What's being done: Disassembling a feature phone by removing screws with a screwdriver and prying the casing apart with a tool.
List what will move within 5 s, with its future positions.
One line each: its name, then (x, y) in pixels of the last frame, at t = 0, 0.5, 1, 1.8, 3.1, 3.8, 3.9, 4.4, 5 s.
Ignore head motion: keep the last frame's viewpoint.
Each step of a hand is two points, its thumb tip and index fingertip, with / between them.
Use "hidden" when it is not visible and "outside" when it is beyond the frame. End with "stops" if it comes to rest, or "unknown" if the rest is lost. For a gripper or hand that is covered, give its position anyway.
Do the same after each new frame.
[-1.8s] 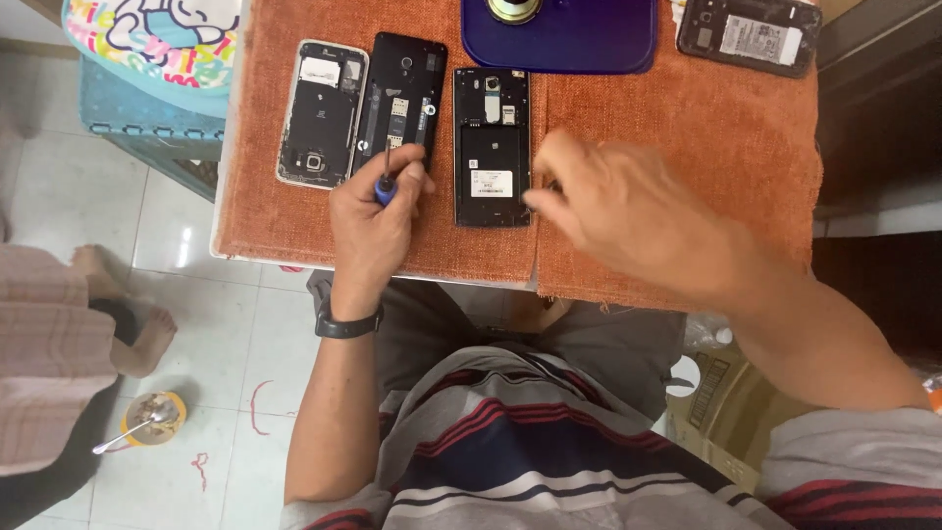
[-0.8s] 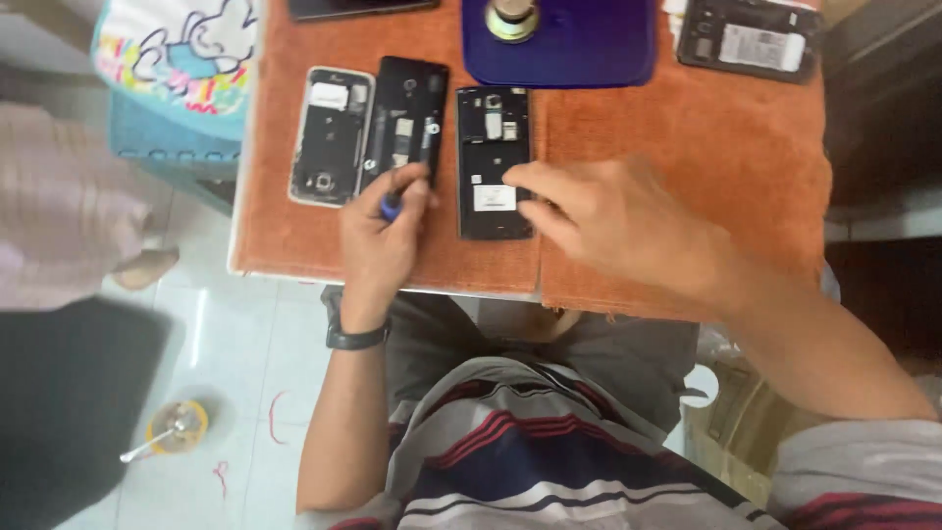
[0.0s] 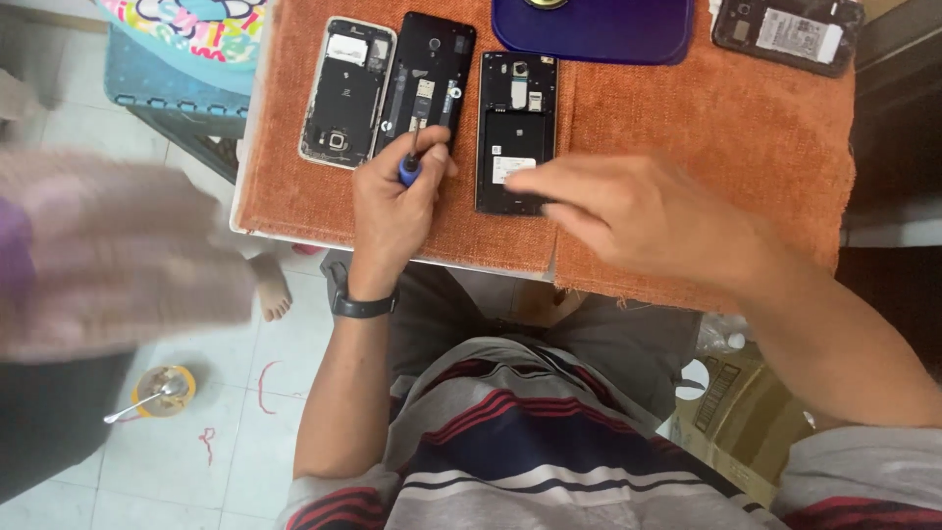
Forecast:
right hand: (545, 207)/(510, 185) (566, 197)/(510, 177) (559, 181)/(522, 167) (564, 167)/(541, 153) (553, 199)/(499, 176) (540, 172)/(533, 156) (557, 188)/(511, 162) (543, 172)/(545, 158) (558, 175)/(543, 152)

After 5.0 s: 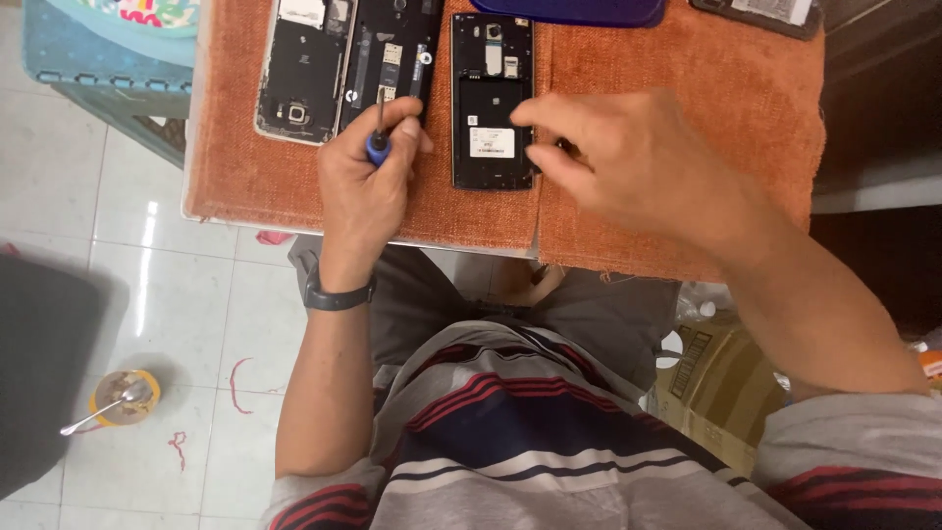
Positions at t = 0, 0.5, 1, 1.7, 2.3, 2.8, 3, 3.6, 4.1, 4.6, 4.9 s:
blue-handled screwdriver: (378, 140) (382, 139) (330, 147) (358, 151) (378, 161) (332, 158) stops
left hand: (409, 121)/(421, 104) (414, 120)/(410, 77) (355, 125)/(359, 116) (368, 132)/(365, 118) (384, 141)/(387, 123) (359, 132)/(373, 121) (354, 130)/(368, 119) (354, 130)/(368, 122) (352, 135)/(357, 108) (355, 129)/(368, 117) (353, 131)/(372, 127)
right hand: (540, 144)/(523, 119) (531, 168)/(520, 155) (534, 168)/(480, 153) (537, 152)/(501, 142) (542, 162)/(519, 163) (540, 171)/(501, 165) (543, 132)/(511, 123) (548, 150)/(505, 130) (523, 152)/(512, 119) (535, 168)/(483, 142) (533, 167)/(489, 148)

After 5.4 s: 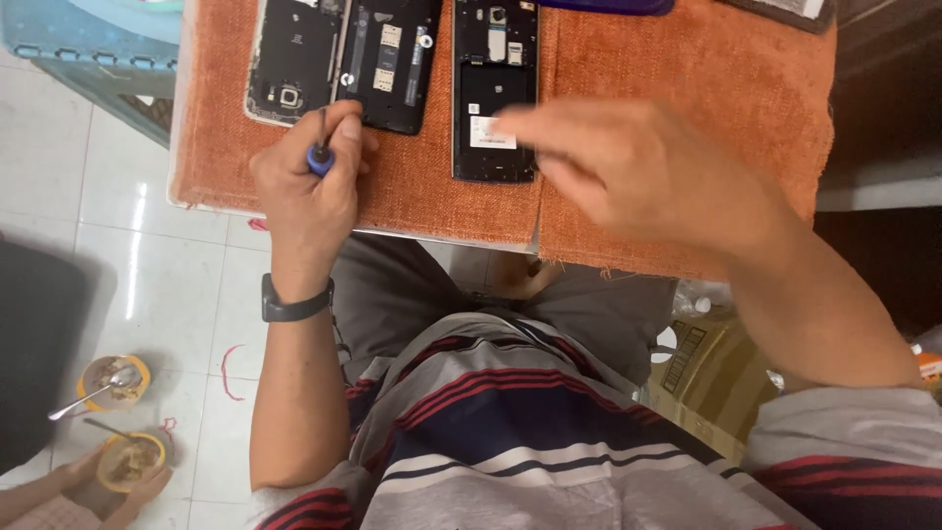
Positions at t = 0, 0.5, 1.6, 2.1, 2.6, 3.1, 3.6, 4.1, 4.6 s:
blue-handled screwdriver: (319, 153) (318, 151) (313, 144) (314, 151) (317, 152) (322, 150) (328, 153) (330, 151) (369, 119)
left hand: (346, 117)/(366, 118) (348, 118)/(365, 117) (347, 111)/(357, 104) (344, 116)/(355, 106) (349, 117)/(359, 111) (349, 116)/(368, 121) (355, 117)/(372, 128) (352, 119)/(360, 156) (388, 129)/(380, 102)
right hand: (543, 149)/(494, 131) (537, 126)/(525, 122) (568, 155)/(494, 132) (541, 110)/(531, 105) (538, 154)/(487, 148) (551, 157)/(494, 143) (530, 118)/(522, 85) (554, 158)/(492, 132) (530, 129)/(538, 111)

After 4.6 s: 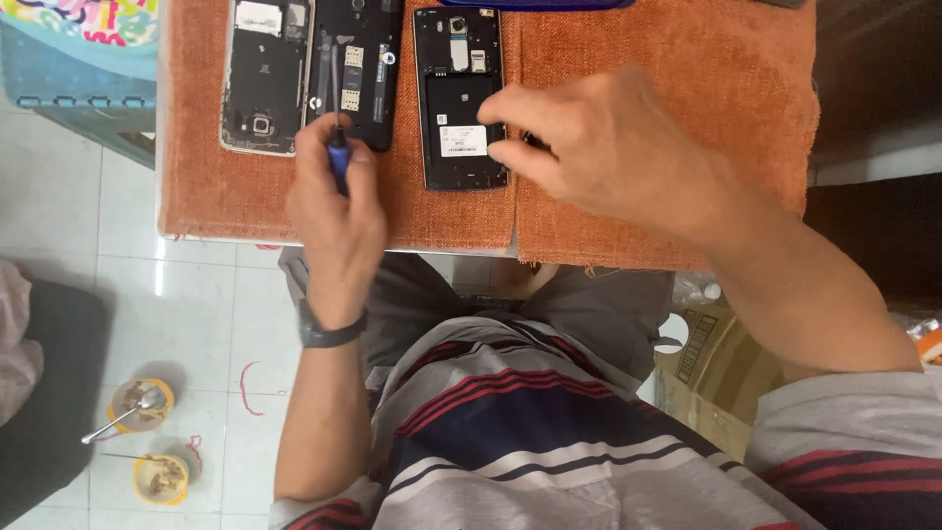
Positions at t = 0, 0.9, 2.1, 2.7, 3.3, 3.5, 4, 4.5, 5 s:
blue-handled screwdriver: (337, 143) (370, 140) (388, 143) (396, 144) (400, 140) (412, 151) (405, 141) stops
left hand: (356, 150)/(347, 125) (368, 152)/(373, 129) (380, 159)/(395, 143) (388, 161)/(402, 143) (397, 154)/(402, 141) (394, 158)/(404, 144) (397, 145)/(399, 139) (405, 151)/(396, 136) (407, 148)/(397, 134)
right hand: (491, 140)/(496, 122) (496, 160)/(478, 131) (495, 157)/(477, 127) (486, 172)/(451, 121) (492, 152)/(471, 123) (493, 165)/(456, 145) (517, 170)/(458, 153) (517, 165)/(476, 141) (506, 144)/(485, 123)

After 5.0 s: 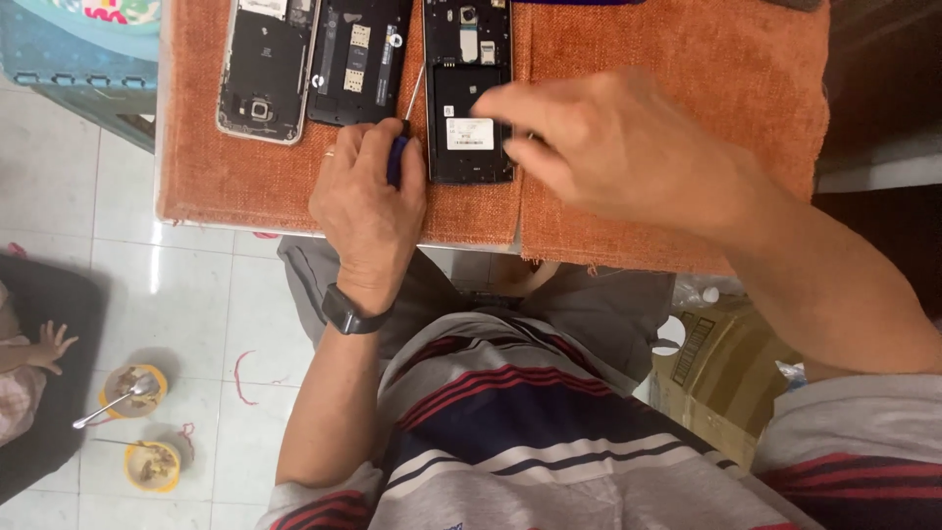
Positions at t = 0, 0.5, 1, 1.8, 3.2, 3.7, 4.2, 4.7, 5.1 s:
black precision screwdriver: hidden hidden hidden hidden hidden (522, 144) (532, 142) (532, 135) (542, 129)
right hand: (508, 138)/(487, 115) (502, 146)/(482, 120) (522, 166)/(452, 141) (517, 156)/(456, 143) (525, 159)/(453, 121) (516, 147)/(459, 110) (503, 141)/(464, 81) (505, 130)/(479, 78) (545, 125)/(502, 57)

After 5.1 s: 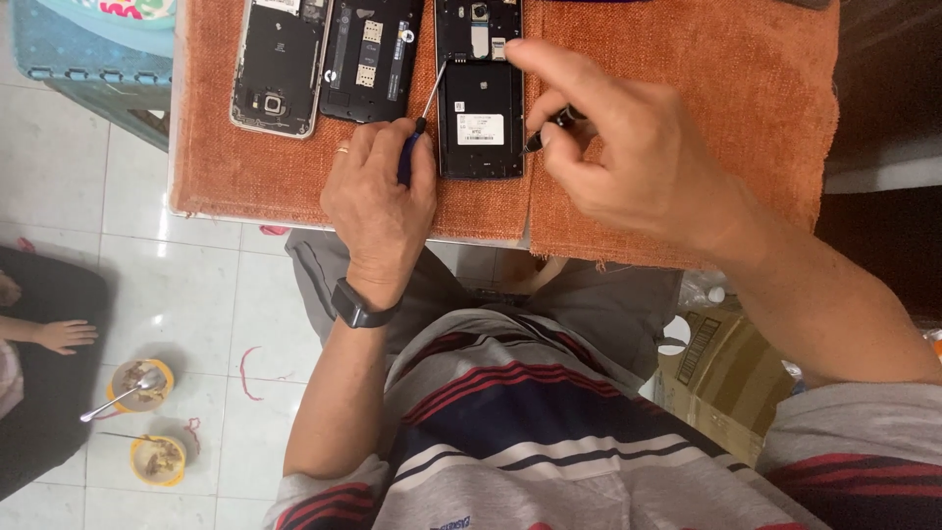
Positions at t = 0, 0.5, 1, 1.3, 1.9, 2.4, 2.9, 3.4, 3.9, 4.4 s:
blue-handled screwdriver: (415, 134) (415, 133) (415, 134) (413, 133) (405, 159) (405, 159) (405, 159) (405, 159) (412, 152) (426, 143)
black precision screwdriver: (556, 124) (558, 124) (557, 124) (571, 98) outside outside outside outside outside outside
left hand: (417, 134)/(412, 123) (419, 133)/(412, 124) (417, 134)/(413, 125) (417, 131)/(410, 123) outside outside outside (378, 99)/(376, 91) (387, 142)/(390, 139) (382, 137)/(375, 135)
right hand: (559, 120)/(518, 51) (563, 120)/(519, 54) (555, 117)/(516, 56) (573, 83)/(543, 22) outside outside outside outside outside outside

